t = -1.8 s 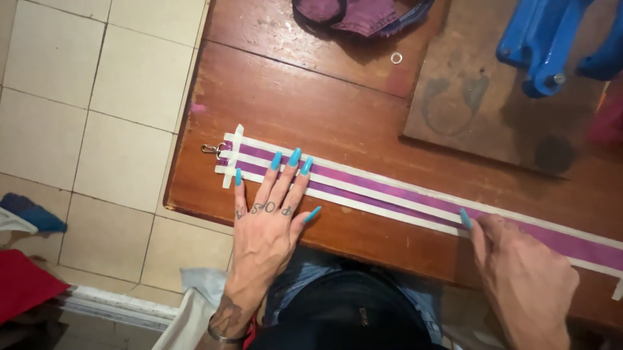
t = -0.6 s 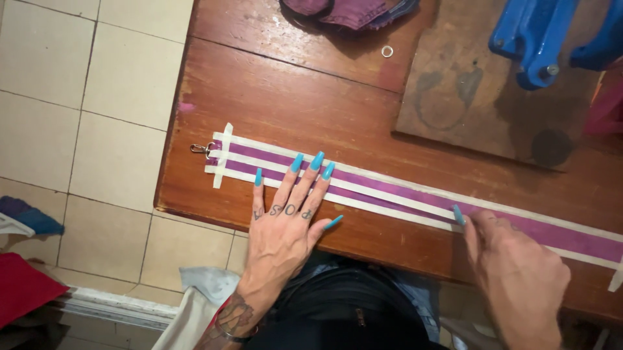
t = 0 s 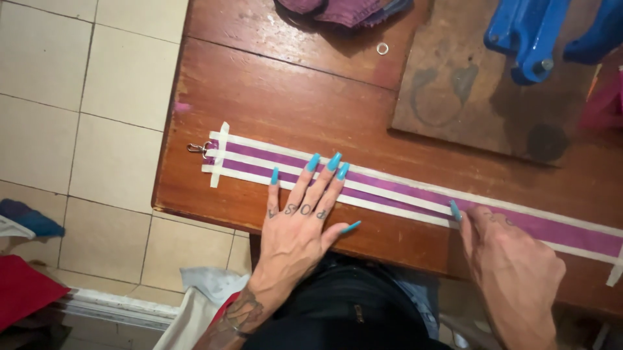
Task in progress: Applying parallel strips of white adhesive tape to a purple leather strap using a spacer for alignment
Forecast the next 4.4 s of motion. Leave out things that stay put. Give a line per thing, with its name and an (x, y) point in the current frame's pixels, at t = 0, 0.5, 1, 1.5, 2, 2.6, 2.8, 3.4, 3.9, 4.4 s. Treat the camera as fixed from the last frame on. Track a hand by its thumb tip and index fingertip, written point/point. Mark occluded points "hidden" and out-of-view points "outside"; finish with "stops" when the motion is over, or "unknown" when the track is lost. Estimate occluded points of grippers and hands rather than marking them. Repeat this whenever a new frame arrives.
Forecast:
left hand: (352, 223)/(341, 174) (369, 228)/(358, 177) (385, 233)/(377, 180) (387, 234)/(380, 183) (396, 236)/(392, 185) (411, 241)/(408, 190) (411, 243)/(409, 190) (412, 243)/(408, 189) (412, 240)/(406, 188) (433, 252)/(438, 198)
right hand: (460, 214)/(474, 213) (460, 209)/(479, 224) (463, 209)/(478, 228) (461, 211)/(476, 226) (462, 210)/(477, 231) (465, 210)/(480, 227) (468, 211)/(483, 226) (466, 205)/(480, 230) (465, 204)/(473, 228) (477, 217)/(475, 223)

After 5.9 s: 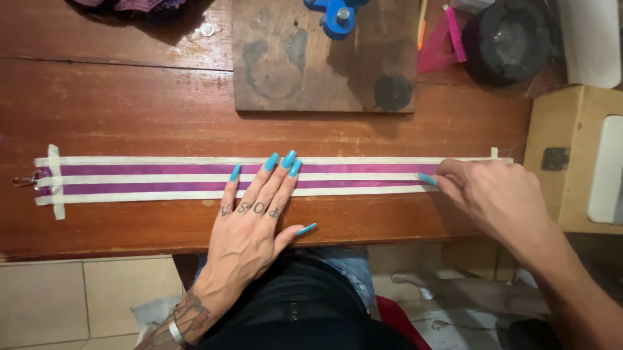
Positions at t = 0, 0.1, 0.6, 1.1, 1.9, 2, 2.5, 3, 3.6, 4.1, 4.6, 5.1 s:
roll of white masking tape: hidden hidden hidden hidden hidden hidden hidden hidden hidden hidden (586, 188) (606, 185)
left hand: (310, 225)/(295, 170) (310, 225)/(296, 170) (311, 225)/(297, 170) (312, 225)/(297, 170) (338, 232)/(326, 173) (342, 232)/(336, 173) (403, 243)/(409, 183) (428, 241)/(431, 176) (419, 236)/(424, 172) (417, 237)/(420, 171) (409, 233)/(410, 168) (408, 235)/(409, 170)
right hand: (430, 182)/(444, 175) (434, 180)/(446, 175) (424, 179)/(444, 175) (425, 178)/(448, 178) (429, 176)/(447, 180) (431, 176)/(444, 177) (433, 173)/(442, 175) (537, 179)/(531, 171) (524, 180)/(534, 169) (552, 183)/(536, 182) (513, 180)/(505, 190) (571, 185)/(562, 181)

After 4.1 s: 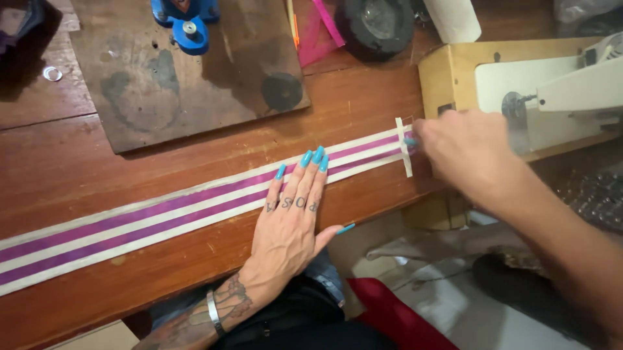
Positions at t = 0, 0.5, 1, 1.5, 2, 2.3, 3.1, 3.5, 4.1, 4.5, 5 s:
roll of white masking tape: hidden (473, 136) (487, 129) (502, 122) (477, 121) (473, 122) (471, 124) (469, 123) (471, 126) (486, 128) (501, 115)
left hand: (344, 225)/(324, 163) (336, 224)/(315, 162) (336, 226)/(314, 164) (334, 222)/(313, 162) (330, 223)/(309, 163) (329, 224)/(307, 164) (328, 224)/(307, 165) (328, 224)/(308, 164) (331, 222)/(316, 167) stops
right hand: (445, 139)/(433, 141) (417, 144)/(414, 155) (457, 138)/(452, 135) (444, 128)/(438, 140) (419, 121)/(420, 140) (414, 114)/(425, 140) (417, 122)/(413, 142) (416, 119)/(417, 143) (414, 124)/(418, 145) (429, 120)/(427, 137) (440, 108)/(437, 126)

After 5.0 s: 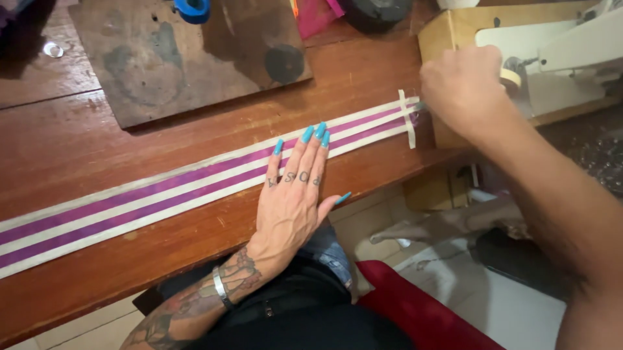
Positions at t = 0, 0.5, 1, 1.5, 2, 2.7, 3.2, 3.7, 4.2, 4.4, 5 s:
roll of white masking tape: (508, 80) (492, 95) (483, 97) (482, 100) (487, 100) (503, 96) (489, 102) (485, 106) (483, 102) (483, 101) hidden
left hand: (341, 194)/(326, 139) (339, 195)/(325, 139) (340, 196)/(324, 140) (341, 196)/(325, 141) (340, 197)/(325, 141) (338, 193)/(322, 136) (337, 196)/(322, 139) (340, 196)/(323, 141) (383, 169)/(387, 124) (387, 161)/(391, 121) (408, 158)/(404, 118)
right hand: (447, 76)/(444, 96) (433, 89)/(436, 114) (424, 90)/(435, 117) (427, 92)/(435, 117) (430, 92)/(438, 118) (444, 86)/(444, 107) (430, 92)/(438, 116) (431, 96)/(436, 123) (428, 101)/(426, 113) (422, 97)/(422, 109) (423, 101)/(425, 106)

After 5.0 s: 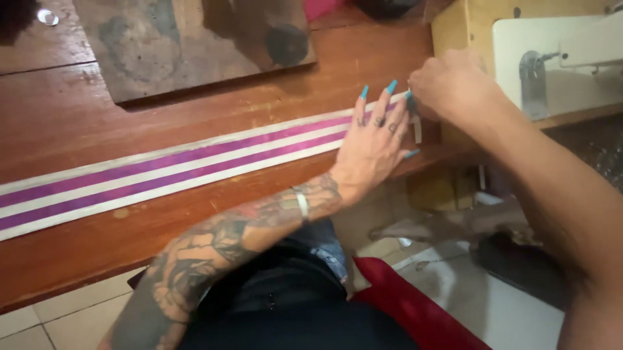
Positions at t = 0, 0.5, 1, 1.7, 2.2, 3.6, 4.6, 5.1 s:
roll of white masking tape: hidden hidden hidden (453, 171) (414, 152) hidden (459, 194) (449, 174)
left hand: (410, 153)/(409, 110) (413, 150)/(413, 101) (423, 157)/(433, 108) (406, 175)/(404, 118) (359, 197)/(360, 137) outside (399, 168)/(412, 128) (498, 207)/(457, 165)
right hand: (430, 93)/(432, 99) (428, 109)/(438, 125) (406, 248)/(417, 245) (500, 147)/(486, 150) (445, 122)/(446, 117) unknown

